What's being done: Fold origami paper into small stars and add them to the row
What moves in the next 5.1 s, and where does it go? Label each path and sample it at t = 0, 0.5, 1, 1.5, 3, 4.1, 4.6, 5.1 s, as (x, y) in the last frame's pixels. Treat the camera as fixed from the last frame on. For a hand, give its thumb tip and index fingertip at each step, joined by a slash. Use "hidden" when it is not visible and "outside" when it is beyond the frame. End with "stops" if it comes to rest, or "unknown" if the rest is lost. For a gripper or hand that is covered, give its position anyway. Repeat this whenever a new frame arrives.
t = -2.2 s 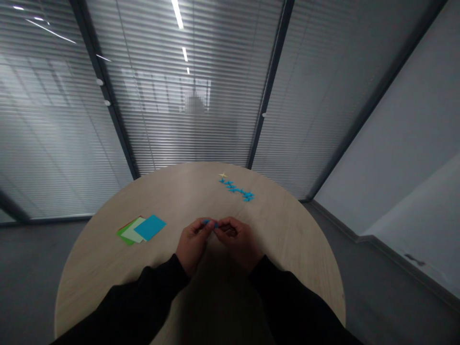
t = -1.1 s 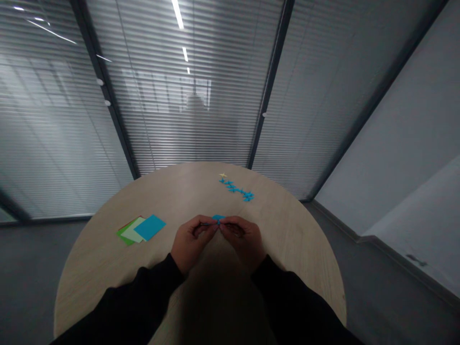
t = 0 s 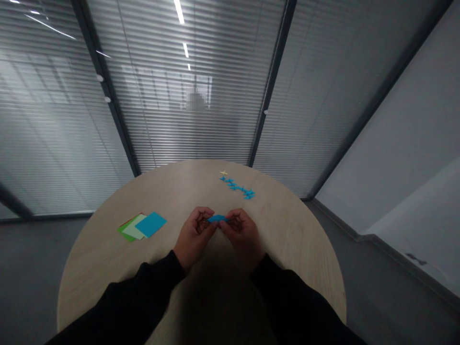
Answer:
left hand: (219, 223)/(213, 215) (218, 221)/(217, 217) (218, 222)/(217, 218) (221, 223)/(220, 223) (218, 222)/(220, 223) (218, 223)/(217, 230) (219, 222)/(218, 226) (221, 222)/(218, 227)

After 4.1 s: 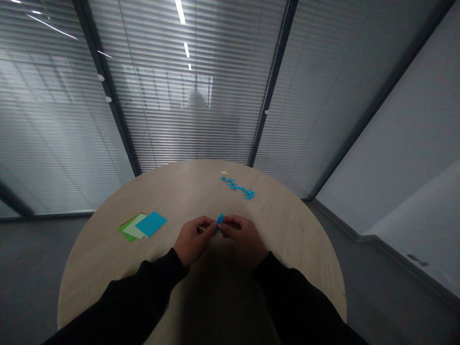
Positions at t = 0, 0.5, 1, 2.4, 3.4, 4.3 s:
left hand: (218, 223)/(217, 230) (219, 222)/(219, 226) (221, 222)/(219, 227) (223, 225)/(222, 226) (217, 222)/(214, 219) (220, 220)/(218, 221)

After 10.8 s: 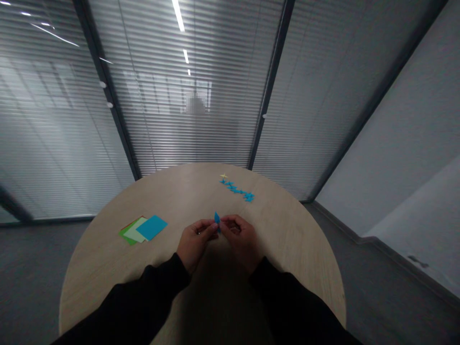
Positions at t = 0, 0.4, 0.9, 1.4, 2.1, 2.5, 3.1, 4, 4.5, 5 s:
right hand: (220, 223)/(221, 222) (219, 228)/(217, 226) (218, 227)/(217, 227) (218, 228)/(218, 227) (220, 226)/(220, 228) (219, 228)/(220, 230) (217, 229)/(218, 229) (218, 230)/(219, 236) stops

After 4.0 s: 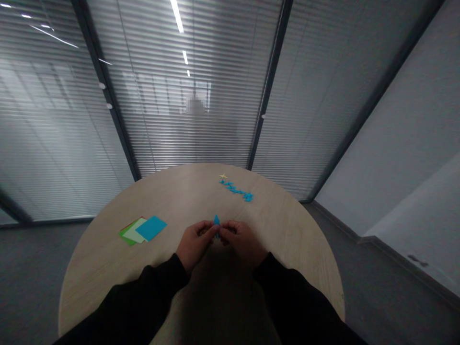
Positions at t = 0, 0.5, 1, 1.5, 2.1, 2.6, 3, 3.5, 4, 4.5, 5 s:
left hand: (220, 226)/(220, 228) (218, 223)/(216, 231) (219, 224)/(217, 228) (223, 234)/(223, 237) (219, 232)/(220, 228) (220, 232)/(222, 230) (218, 226)/(216, 225) stops
right hand: (218, 230)/(218, 236) (216, 230)/(219, 240) (215, 229)/(217, 238) (219, 228)/(215, 225) (222, 229)/(221, 228) (222, 227)/(223, 226) (222, 226)/(224, 221) (219, 227)/(219, 224) (219, 226)/(221, 228) (217, 226)/(217, 226) (215, 228)/(217, 230)

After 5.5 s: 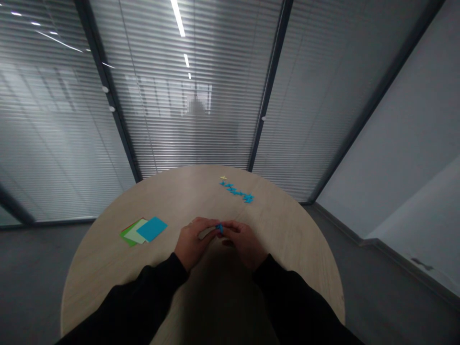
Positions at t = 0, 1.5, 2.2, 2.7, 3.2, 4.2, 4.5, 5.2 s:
left hand: (219, 231)/(223, 223) (216, 226)/(215, 227) (218, 227)/(219, 224) (215, 224)/(215, 223) (217, 225)/(214, 229) (216, 227)/(218, 228) (216, 227)/(218, 229) (218, 228)/(218, 231)

